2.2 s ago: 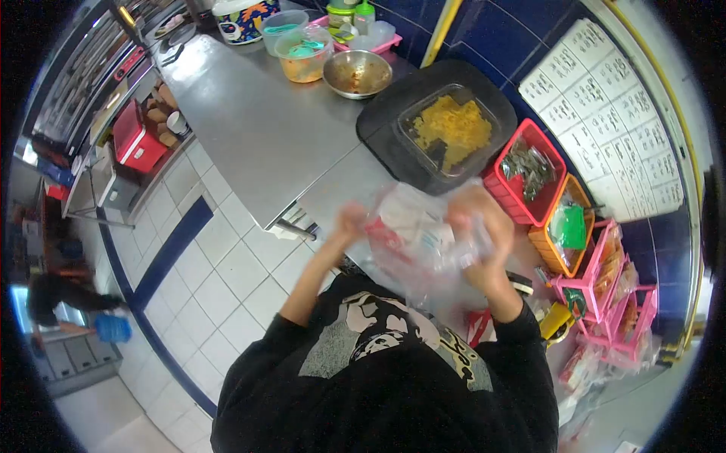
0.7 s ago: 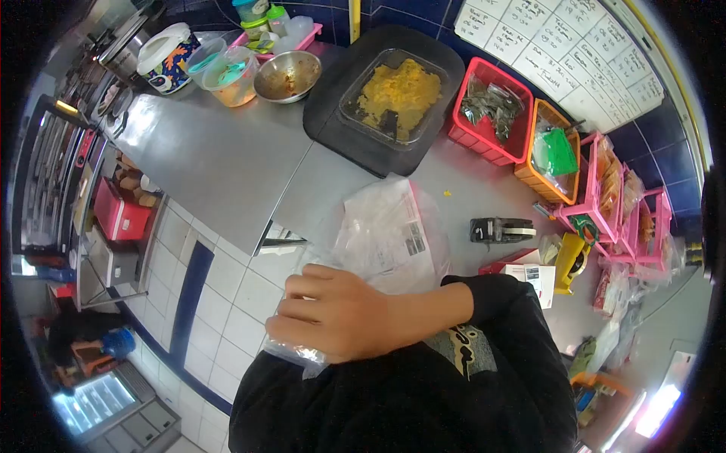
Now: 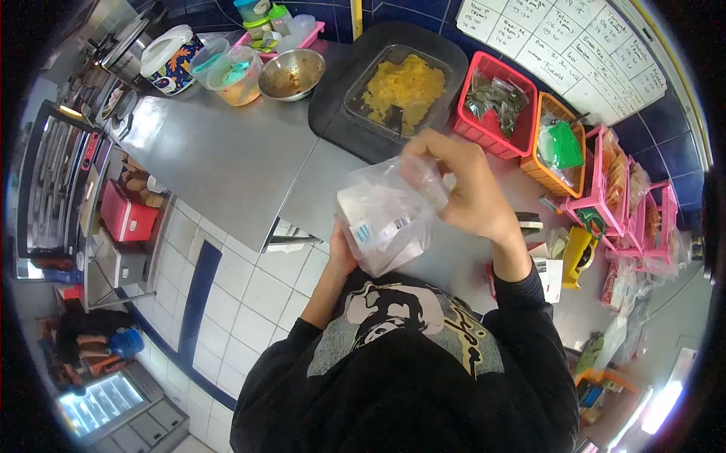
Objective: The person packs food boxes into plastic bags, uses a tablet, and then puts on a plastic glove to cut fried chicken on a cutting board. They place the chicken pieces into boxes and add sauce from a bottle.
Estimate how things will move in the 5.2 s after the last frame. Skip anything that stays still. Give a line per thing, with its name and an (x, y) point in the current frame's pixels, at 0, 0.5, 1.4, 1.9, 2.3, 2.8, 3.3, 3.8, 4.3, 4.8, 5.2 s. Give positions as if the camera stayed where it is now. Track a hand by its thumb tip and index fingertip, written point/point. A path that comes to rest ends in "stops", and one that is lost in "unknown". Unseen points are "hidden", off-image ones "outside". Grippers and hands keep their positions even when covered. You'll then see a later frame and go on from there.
food box wrapped in clear plastic bag: (383, 221) (389, 227) (447, 311) (396, 235) (416, 246) (421, 254) (419, 249) (417, 244) (419, 242) (417, 247) (392, 238)
left hand: (333, 212)/(359, 202) (404, 241)/(403, 203) (577, 266)/(555, 256) (422, 236)/(412, 223) (444, 257)/(446, 244) (440, 256)/(447, 253) (427, 250)/(426, 243) (432, 249)/(431, 244) (432, 247)/(431, 237) (423, 249)/(429, 239) (410, 240)/(415, 232)
right hand: (415, 175)/(412, 162) (325, 258)/(317, 237) (541, 256)/(496, 233) (560, 242)/(560, 244) (583, 247)/(586, 248) (467, 250)/(469, 246) (440, 261)/(441, 257) (438, 257)/(441, 252) (435, 263)/(438, 258) (444, 248)/(448, 246) (441, 249)/(446, 249)

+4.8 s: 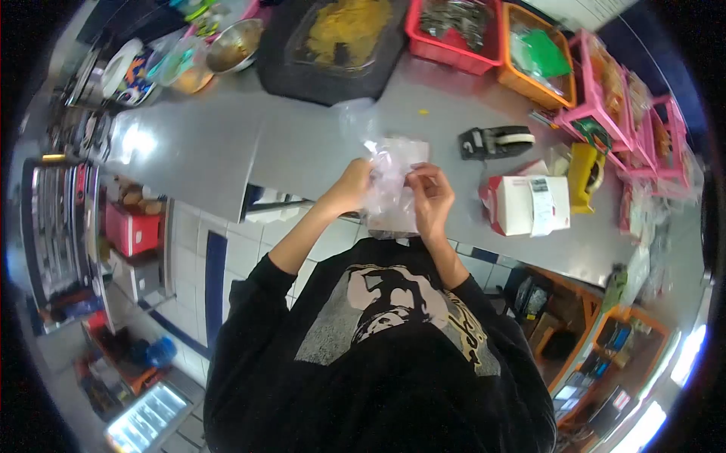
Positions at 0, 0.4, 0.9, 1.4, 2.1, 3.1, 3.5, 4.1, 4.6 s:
food box wrapped in clear plastic bag: (395, 183) (369, 179) (594, 241) (611, 200) (618, 202) stops
clear plastic carrier bag: hidden hidden hidden (638, 272) (638, 272) (613, 317) (552, 317) (489, 285) (490, 290)
left hand: (389, 180)/(394, 168) (378, 174)/(383, 165) (659, 271)/(665, 244) (646, 207)/(638, 189) (637, 236)/(638, 216) (588, 295)/(589, 294) (491, 323)/(515, 288) (458, 280)/(456, 270) (502, 322)/(500, 307)
right hand: (411, 173)/(414, 170) (411, 176)/(416, 175) (654, 269)/(656, 265) (632, 284)/(634, 284) (634, 282)/(634, 282) (658, 293)/(657, 290) (607, 280)/(606, 275) (540, 286)/(536, 287) (507, 312)/(501, 311)

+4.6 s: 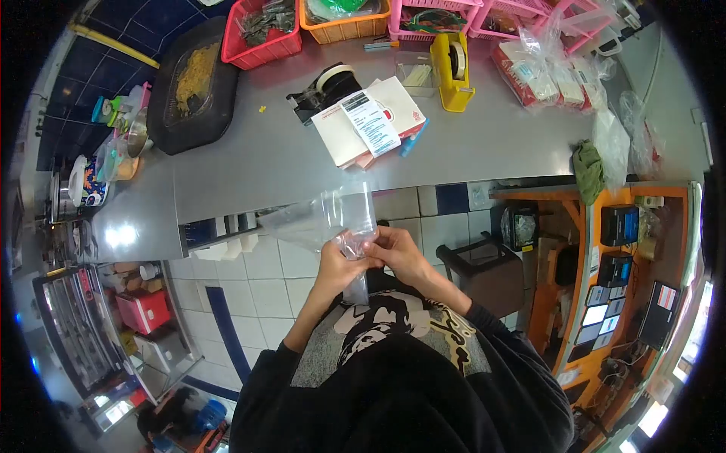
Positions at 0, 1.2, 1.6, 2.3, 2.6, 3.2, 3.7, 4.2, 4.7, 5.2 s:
clear plastic carrier bag: (329, 224) (359, 270) (352, 290) (329, 273) (328, 325) (168, 210) (203, 216) (211, 196) (176, 231) (265, 184)
red and white food box with receipt: (368, 121) (368, 121) (368, 121) (368, 121) (368, 121) (368, 121) (368, 121) (343, 124) (239, 113) (239, 103)
red and white food box with logo: (365, 161) (365, 161) (365, 161) (365, 161) (365, 161) (365, 161) (365, 161) (365, 161) (365, 161) (378, 122)
left hand: (379, 255)/(369, 240) (336, 275)/(337, 259) (317, 328)/(306, 284) (293, 300)/(300, 270) (222, 338)/(204, 319) (135, 308)/(123, 311) (148, 229)/(145, 223) (177, 216)/(171, 201) (161, 255)/(155, 215) (221, 198)/(220, 161)
right hand: (364, 241)/(364, 243) (391, 227)/(390, 237) (409, 259)/(399, 264) (360, 261)/(363, 250) (482, 310)/(495, 315) (239, 129)/(202, 118) (242, 164)/(224, 169) (345, 146)/(299, 104) (240, 135)/(208, 107) (367, 141)/(313, 121)

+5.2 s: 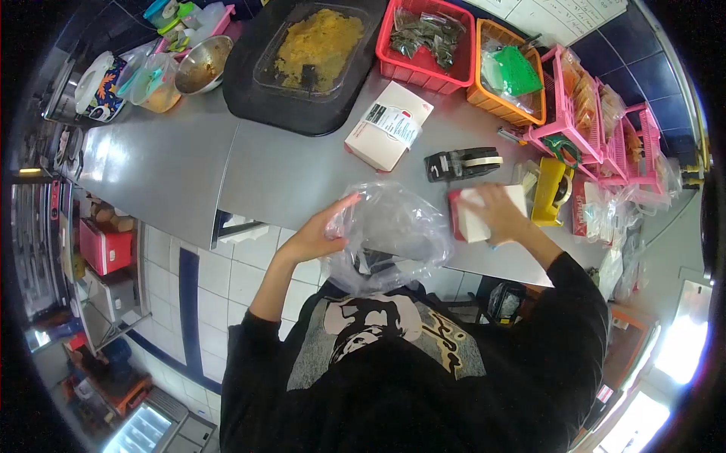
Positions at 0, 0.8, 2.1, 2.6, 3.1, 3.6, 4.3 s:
clear plastic carrier bag: (388, 236) (368, 204) (371, 219) (350, 217) (358, 192) (380, 197) (380, 197)
red and white food box with receipt: (389, 126) (389, 126) (389, 121) (365, 202) (383, 187) stops
red and white food box with logo: (488, 212) (370, 217) (340, 219) hidden hidden hidden hidden
small clear plastic bag: hidden hidden hidden hidden hidden (518, 55) (520, 73)
left hand: (343, 238)/(357, 193) (298, 224)/(296, 168) (276, 260)/(261, 213) (280, 283)/(267, 200) (272, 190)/(314, 143) (503, 62)/(505, 57) (499, 70)/(504, 69)
right hand: (492, 240)/(460, 197) (365, 241)/(315, 228) (404, 149)/(356, 93) (381, 231)/(326, 195) (490, 218)/(468, 187) (512, 83)/(509, 72) (514, 83)/(514, 79)

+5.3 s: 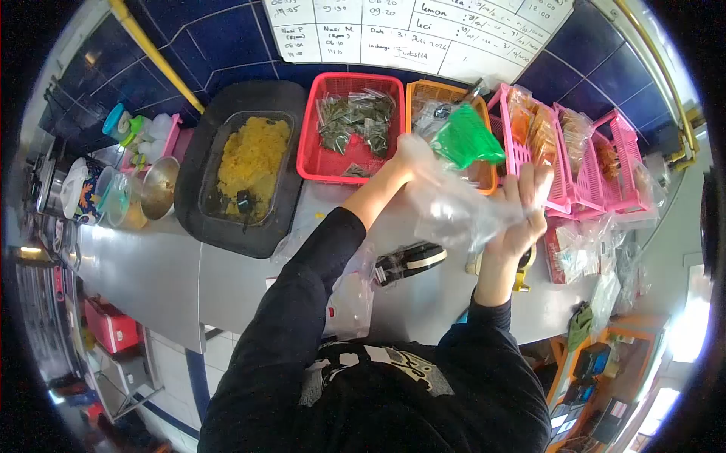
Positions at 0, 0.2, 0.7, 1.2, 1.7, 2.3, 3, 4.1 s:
clear plastic carrier bag: (346, 294) (346, 294) (346, 294) (297, 273) (319, 289) (325, 265) (305, 313) (314, 323)
red and white food box with receipt: (346, 300) (346, 300) (346, 300) (346, 300) (346, 300) (346, 300) hidden (337, 353)
small clear plastic bag: (456, 210) (442, 289) (325, 320) (227, 395) (321, 295) hidden hidden hidden
green plastic packet: (466, 137) (442, 123) (439, 129) stops
left hand: (435, 169)/(434, 161) (442, 180)/(446, 158) (324, 339)/(315, 274) (204, 311)/(207, 307) (210, 358)/(214, 350) (180, 329)/(156, 308) (322, 370)/(306, 328) (325, 360)/(326, 336)
right hand: (539, 197)/(542, 188) (544, 269)/(543, 233) (392, 255)/(395, 229) (273, 322)/(255, 314) (257, 309)/(256, 306) (366, 331)/(362, 302) (257, 382)/(240, 379) (461, 242)/(467, 227)

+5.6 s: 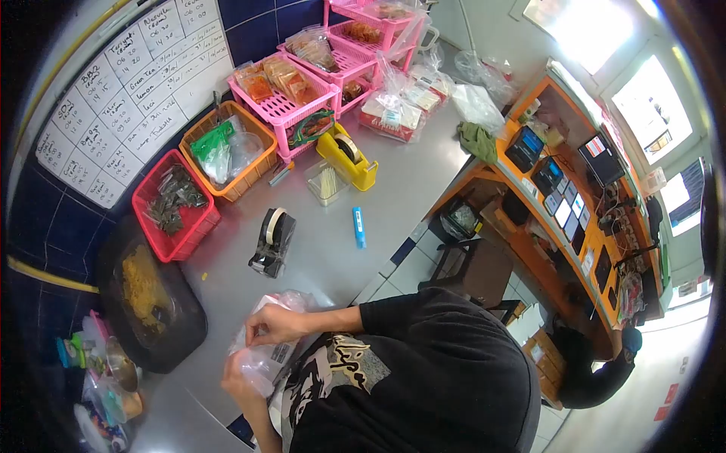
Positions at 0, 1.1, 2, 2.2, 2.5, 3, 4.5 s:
clear plastic carrier bag: (272, 340) (249, 352) (247, 352) (246, 351) (241, 355) (250, 349) (275, 333)
red and white food box with receipt: (278, 345) (268, 348) (269, 350) (268, 348) (264, 353) (270, 346) (276, 335)
left hand: (260, 361)/(247, 348) (241, 353)/(239, 349) (243, 351)/(240, 348) (241, 353)/(237, 348) (236, 349)/(226, 338) (244, 348)/(236, 340) (244, 348)/(231, 345)
right hand: (257, 343)/(254, 341) (248, 343)/(242, 341) (248, 340)/(239, 339) (253, 345)/(243, 343) (252, 362)/(244, 364) (256, 340)/(251, 341) (259, 330)/(259, 324)

